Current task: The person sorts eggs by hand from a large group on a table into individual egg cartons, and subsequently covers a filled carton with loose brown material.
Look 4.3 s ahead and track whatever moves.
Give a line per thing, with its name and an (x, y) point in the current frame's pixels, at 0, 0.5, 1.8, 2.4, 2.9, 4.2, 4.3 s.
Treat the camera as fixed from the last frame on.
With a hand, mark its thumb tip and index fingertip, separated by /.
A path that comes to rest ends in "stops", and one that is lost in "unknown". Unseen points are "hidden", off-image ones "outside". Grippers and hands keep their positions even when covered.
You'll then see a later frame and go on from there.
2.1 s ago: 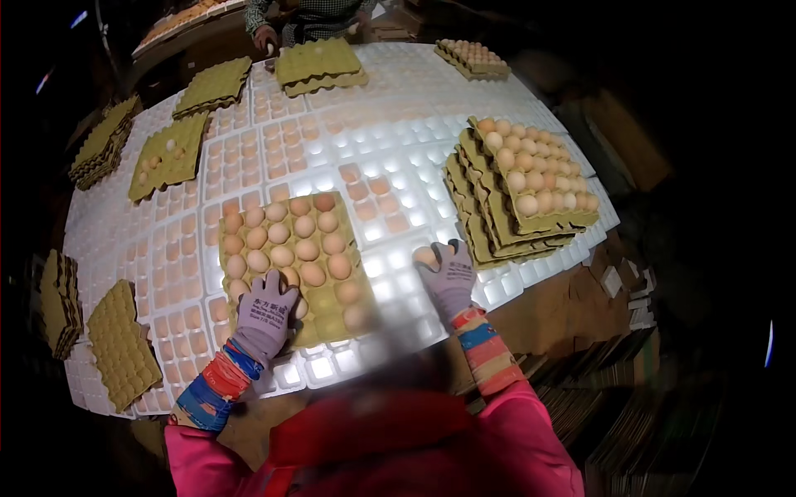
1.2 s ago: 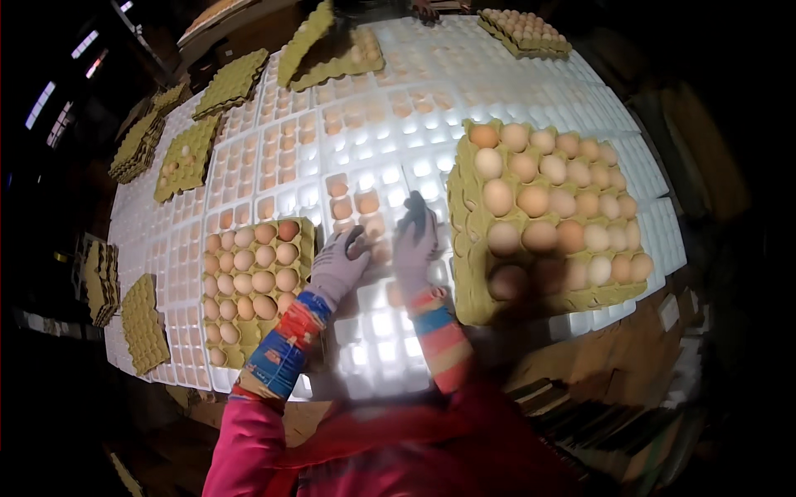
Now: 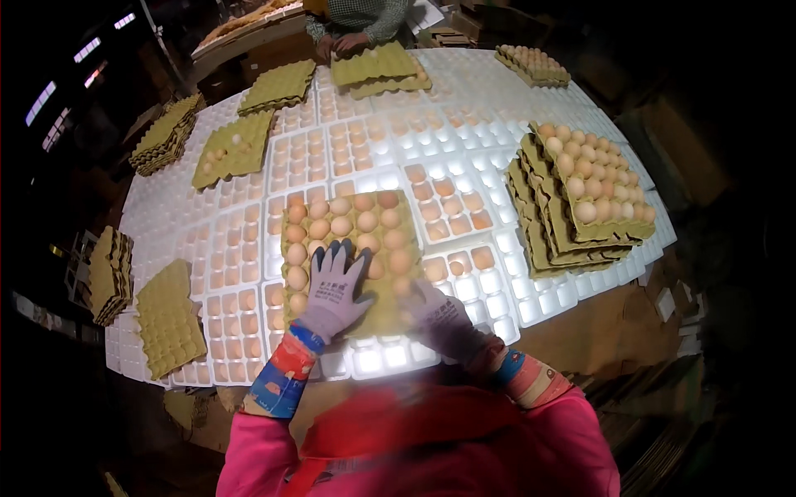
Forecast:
left hand: (372, 298)/(368, 255) (318, 244)/(329, 238) (457, 282)/(459, 262) (470, 314)/(469, 288) (326, 326)/(328, 287) (346, 248)/(345, 227) (348, 245)/(344, 226)
right hand: (409, 328)/(411, 301) (410, 303)/(405, 274) (496, 254)/(496, 232) (503, 256)/(497, 239) (395, 245)/(394, 222) (509, 316)/(526, 295) (507, 320)/(524, 300)

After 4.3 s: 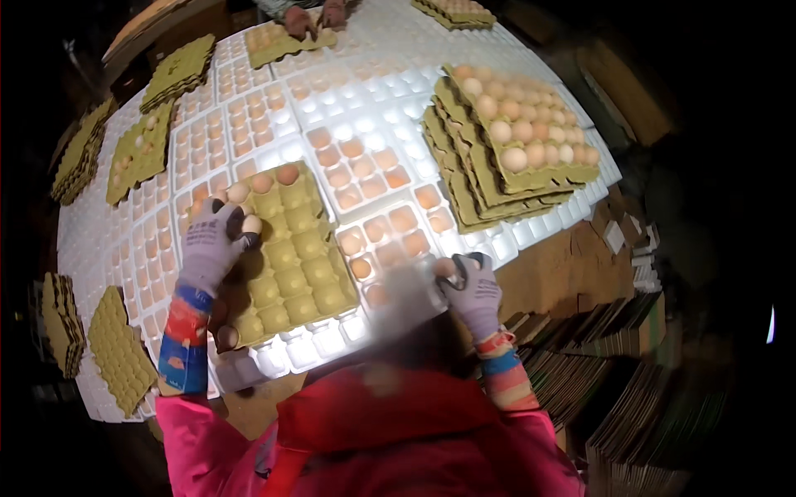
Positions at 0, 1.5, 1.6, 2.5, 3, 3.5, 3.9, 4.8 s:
light brown egg: hidden hidden hidden (222, 201) (287, 155) (260, 112) (278, 104) hidden
left hand: (252, 237)/(243, 216) (236, 261)/(231, 233) (236, 264)/(230, 237) (224, 216)/(219, 185) (282, 169)/(279, 145) (254, 96)/(256, 94) (274, 106)/(278, 99) (161, 286)/(160, 278)
right hand: (442, 283)/(457, 259) (300, 173)/(293, 153) (303, 164)/(299, 147) (256, 216)/(258, 188) (315, 121)/(320, 109) (285, 119)/(279, 110) (313, 119)/(309, 109) (210, 205)/(207, 192)

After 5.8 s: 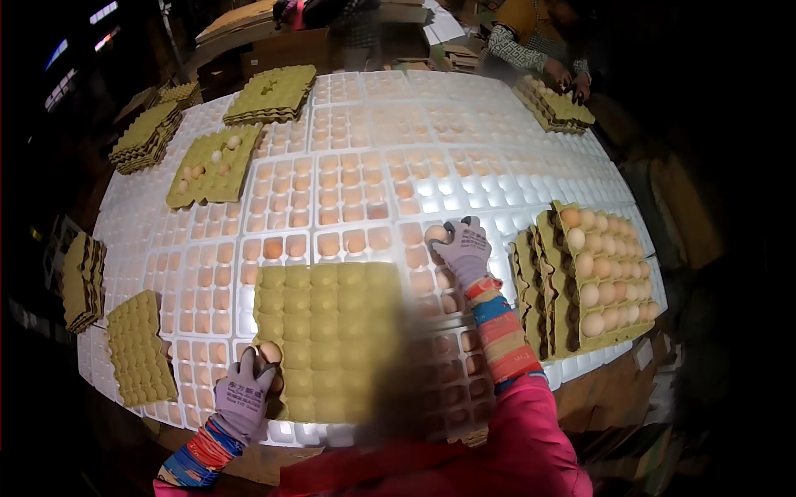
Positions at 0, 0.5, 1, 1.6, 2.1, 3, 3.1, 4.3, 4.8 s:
green pulp egg tray: (333, 342) (333, 342) (333, 342) (333, 342) (328, 314) (131, 360) stops
green pulp egg tray: hidden hidden hidden hidden hidden (268, 362) (268, 362) (331, 352) (422, 362)
light brown egg: (269, 353) (420, 208) (427, 172) hidden hidden hidden hidden hidden hidden
light brown egg: hidden hidden hidden (269, 352) (263, 373) (251, 413) (265, 413) hidden hidden
left hand: (263, 392)/(270, 369) (405, 223)/(406, 195) (435, 177)/(428, 166) (253, 275)/(242, 245) (280, 373)/(264, 349) (106, 397)/(103, 386) (109, 391)/(106, 384) (268, 341)/(271, 337) (367, 392)/(357, 357)
right hand: (431, 245)/(447, 228) (445, 194)/(443, 180) (459, 195)/(460, 184) (444, 188)/(445, 177) (282, 369)/(266, 336) (246, 394)/(242, 383) (258, 391)/(258, 381) (407, 358)/(415, 350) (467, 385)/(483, 363)

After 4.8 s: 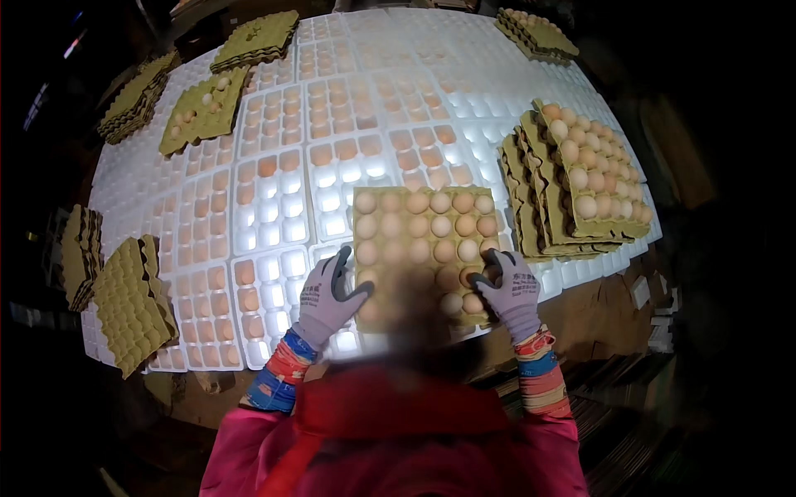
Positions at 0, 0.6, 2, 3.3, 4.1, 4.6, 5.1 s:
light brown egg: hidden hidden hidden (371, 223) (356, 198) hidden hidden
left hand: (372, 292)/(359, 255) (375, 305)/(374, 298) (282, 239)/(276, 215) (372, 232)/(367, 204) (358, 206)/(347, 188) (265, 214)/(259, 199) (290, 188)/(289, 173)
right hand: (472, 283)/(487, 260) (455, 295)/(451, 265) (300, 232)/(293, 209) (405, 291)/(412, 282) (398, 229)/(403, 206) (310, 189)/(308, 171) (344, 156)/(342, 143)

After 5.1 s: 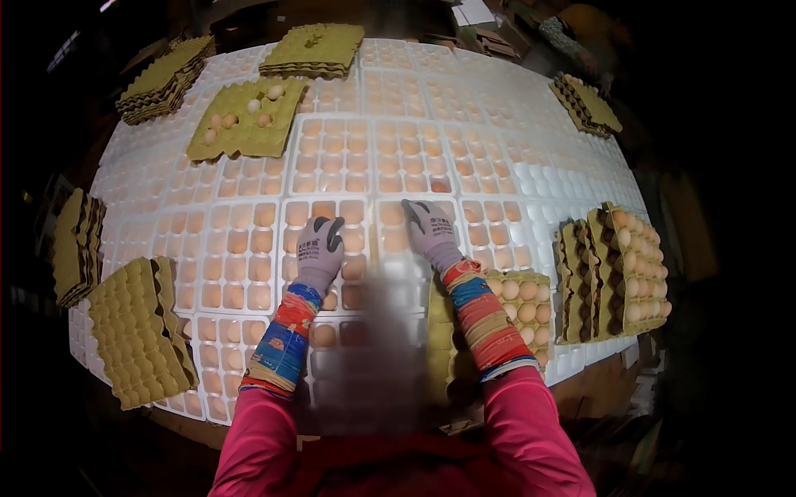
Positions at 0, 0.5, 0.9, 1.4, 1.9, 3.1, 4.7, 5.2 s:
light brown egg: hidden hidden (434, 260) (473, 282) (440, 256) hidden hidden hidden
light brown egg: hidden hidden hidden hidden (502, 283) (413, 302) hidden hidden
left hand: (340, 240)/(340, 223) (448, 299)/(465, 262) (433, 258)/(435, 238) (480, 291)/(478, 263) (447, 270)/(431, 247) (367, 320)/(363, 292) (501, 360)/(495, 352) (499, 349)/(503, 319)
right hand: (409, 219)/(406, 202) (514, 339)/(521, 316) (513, 337)/(513, 324) (496, 305)/(505, 284) (500, 294)/(507, 272) (408, 315)/(407, 285) (525, 365)/(528, 358) (530, 346)/(532, 326)

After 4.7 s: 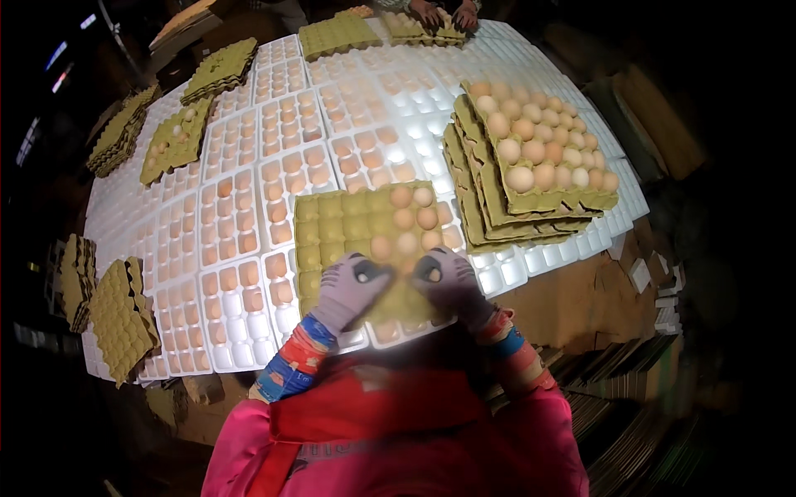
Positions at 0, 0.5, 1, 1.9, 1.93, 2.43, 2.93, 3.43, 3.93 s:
light brown egg: hidden (379, 248) (259, 283) hidden hidden hidden hidden hidden hidden
pale egg: hidden hidden hidden hidden hidden (408, 299) (464, 279) hidden hidden
light brown egg: hidden hidden hidden hidden hidden hidden hidden (400, 196) (359, 188)
left hand: (381, 275)/(377, 269) (373, 261)/(371, 230) (272, 295)/(250, 277) (247, 366)/(237, 345) (238, 367)/(226, 347) (212, 369)/(198, 355) (412, 292)/(414, 269) (382, 215)/(379, 214) (376, 199)/(373, 168)
right hand: (420, 280)/(421, 271) (424, 258)/(418, 234) (404, 263)/(415, 238) (273, 343)/(267, 328) (268, 345)/(261, 330) (254, 338)/(244, 319) (461, 283)/(472, 269) (435, 256)/(432, 228) (427, 222)/(431, 210)

